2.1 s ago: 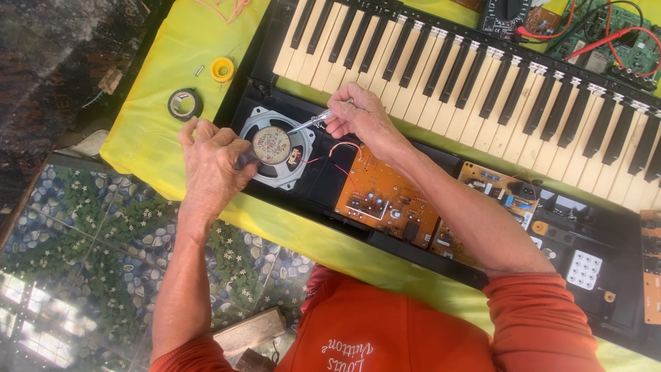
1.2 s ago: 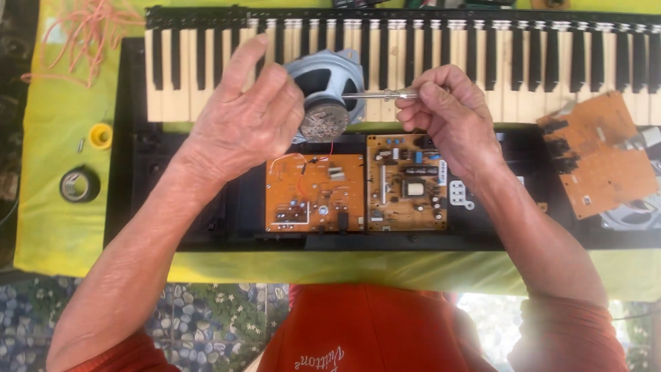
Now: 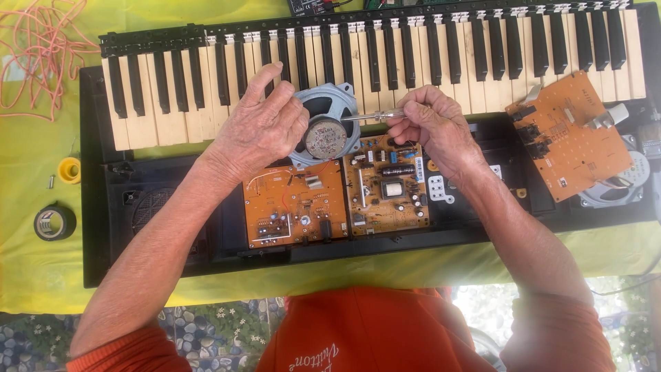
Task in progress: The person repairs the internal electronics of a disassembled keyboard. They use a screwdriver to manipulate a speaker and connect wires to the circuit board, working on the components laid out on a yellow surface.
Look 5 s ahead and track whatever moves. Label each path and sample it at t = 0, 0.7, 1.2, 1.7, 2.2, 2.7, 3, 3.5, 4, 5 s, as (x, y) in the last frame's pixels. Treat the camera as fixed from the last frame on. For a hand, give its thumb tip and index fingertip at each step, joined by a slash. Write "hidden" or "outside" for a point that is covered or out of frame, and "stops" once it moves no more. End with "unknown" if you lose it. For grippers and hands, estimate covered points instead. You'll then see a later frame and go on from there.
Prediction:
gray metal-framed speaker: (324, 128) (329, 154) (339, 157) (350, 159) (358, 169) stops
clear-handled screwdriver: (383, 116) (391, 138) (401, 147) (412, 155) (420, 173) (424, 182) (423, 184) (444, 194) (520, 194) (523, 204)
thin red wire: (288, 183) (288, 183) (288, 183) (288, 183) (288, 183) (288, 183) (288, 183) (288, 183) (288, 183) (315, 170)
left hand: (299, 99)/(290, 110) (302, 119)/(298, 130) (322, 120)/(312, 132) (341, 123)/(331, 132) (358, 133)/(343, 139) (365, 145)/(357, 143) (348, 136)/(351, 134) (223, 196)/(221, 183) (290, 217)/(273, 207) (311, 175)/(319, 175)
right hand: (405, 105)/(401, 109) (417, 121)/(408, 126) (429, 133)/(419, 135) (443, 143)/(433, 146) (449, 165)/(439, 167) (449, 173)/(438, 175) (447, 177)/(439, 177) (477, 178)/(471, 190) (565, 196)/(567, 203) (573, 207)/(574, 207)

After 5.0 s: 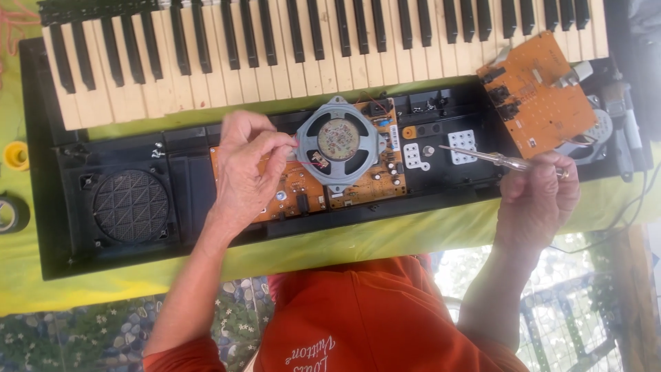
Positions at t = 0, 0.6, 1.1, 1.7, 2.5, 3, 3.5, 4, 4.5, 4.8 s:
clear-handled screwdriver: (500, 160) (491, 141) (484, 134) (547, 76) (529, 75) (530, 66) (530, 81) stops
thin red wire: (294, 152) (307, 129) (307, 129) (304, 122) (300, 122) stops
left hand: (286, 142)/(295, 143) (299, 128)/(304, 135) (301, 131)/(307, 136) (297, 125)/(299, 128) (290, 124)/(294, 127) (297, 126)/(297, 128) stops
right hand: (546, 162)/(548, 162) (499, 148)/(508, 150) (486, 141)/(498, 146) (566, 83)/(573, 90) (544, 92)/(554, 92) (513, 79)/(519, 80) (378, 147)/(359, 109) (367, 149)/(354, 119) (368, 151)/(361, 124) (370, 158)/(367, 136)

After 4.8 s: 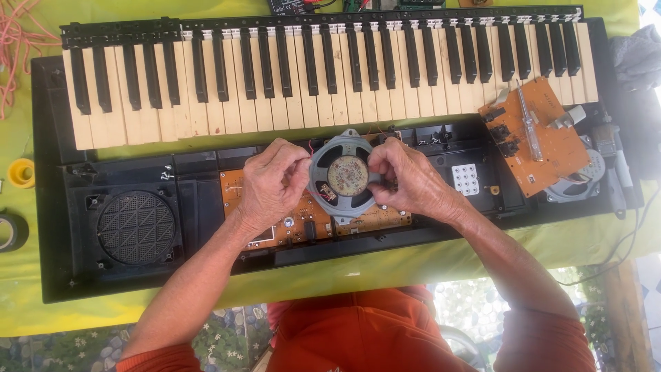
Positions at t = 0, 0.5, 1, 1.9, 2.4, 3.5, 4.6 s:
gray metal-framed speaker: (346, 176) (347, 159) (349, 160) (346, 168) (343, 172) (339, 172) (329, 174)
thin red wire: (311, 157) (308, 157) (309, 156) (310, 157) (308, 158) (296, 155) (295, 167)
left hand: (308, 157)/(308, 161) (305, 156)/(306, 160) (305, 155)/(306, 160) (305, 157)/(308, 163) (303, 158)/(306, 164) (290, 156)/(296, 159) (288, 164)/(294, 171)
right hand: (374, 188)/(373, 167) (372, 173)/(379, 158) (374, 176)/(384, 164) (371, 182)/(379, 170) (368, 170)/(365, 160) (360, 182)/(370, 178) (361, 166)/(354, 161)

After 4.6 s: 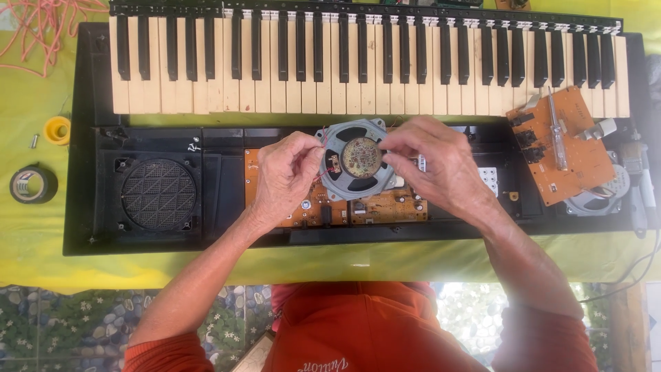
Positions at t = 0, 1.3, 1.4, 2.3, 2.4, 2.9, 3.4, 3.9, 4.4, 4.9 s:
thin red wire: (323, 150) (318, 166) (319, 166) (323, 175) (323, 175) (326, 199) (321, 211) (326, 201) (323, 201) (321, 205)
left hand: (317, 146)/(322, 154) (309, 165)/(313, 169) (320, 171)/(314, 170) (316, 177)/(321, 172) (318, 177)/(322, 175) (323, 176)/(326, 181) (321, 180)/(322, 183) (317, 178)/(318, 182) (313, 178)/(313, 181) (316, 175)/(318, 178)
right hand: (389, 155)/(382, 150) (325, 167)/(326, 167) (325, 168)/(329, 167) (332, 165)/(332, 161) (330, 165)/(330, 160) (329, 162)/(332, 156) (329, 159)/(334, 160) (333, 168)/(337, 165) (326, 162)/(330, 163) (331, 161)/(333, 160)

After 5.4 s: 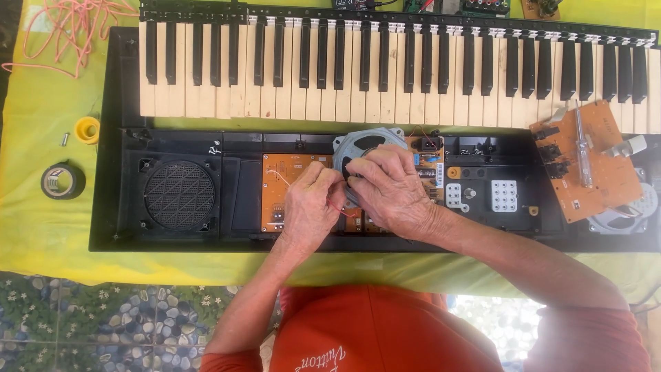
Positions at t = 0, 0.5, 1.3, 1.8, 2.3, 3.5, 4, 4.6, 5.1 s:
thin red wire: (342, 211) (338, 214) (340, 218) (341, 216) (339, 222) (336, 227) (327, 214) (315, 199) (318, 226)
left hand: (338, 181)/(339, 185) (339, 185)/(341, 188) (338, 186)/(337, 192) (338, 187)/(337, 195) (341, 189)/(340, 193) (339, 189)/(339, 196) (337, 189)/(332, 201) (302, 189)/(312, 179) (312, 226)/(328, 201)
right hand: (353, 184)/(353, 184) (365, 182)/(356, 178) (345, 174)/(352, 180) (341, 175)/(343, 173) (352, 184)/(350, 186) (337, 179)/(345, 176) (337, 170)/(341, 169) (368, 180)/(377, 163) (369, 197)/(360, 145)

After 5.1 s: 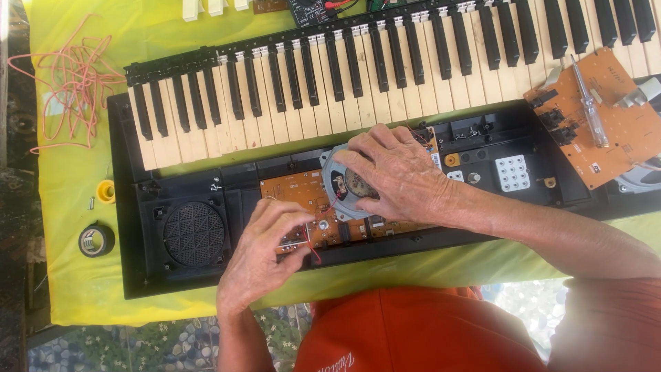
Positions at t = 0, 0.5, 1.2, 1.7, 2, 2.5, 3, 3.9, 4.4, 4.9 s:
thin red wire: (313, 246) (303, 198) (318, 163) (329, 173) (331, 175) (333, 170) (332, 167) (334, 178) stops
left hand: (308, 247)/(316, 221) (305, 197)/(312, 192) (320, 175)/(318, 194) (332, 174)/(315, 196) (333, 178)/(319, 196) (333, 172)/(330, 188) (333, 175)/(334, 168) (328, 183)/(330, 182) (330, 186)/(331, 184) (333, 190)/(335, 188)
right hand: (361, 207)/(338, 159) (367, 203)/(328, 154) (380, 194)/(333, 152) (354, 171)/(333, 148) (336, 163)/(341, 163) (339, 160)/(352, 164) (333, 153)/(353, 158) (340, 167)/(338, 172) (337, 165)/(330, 162) (338, 168)/(331, 169)

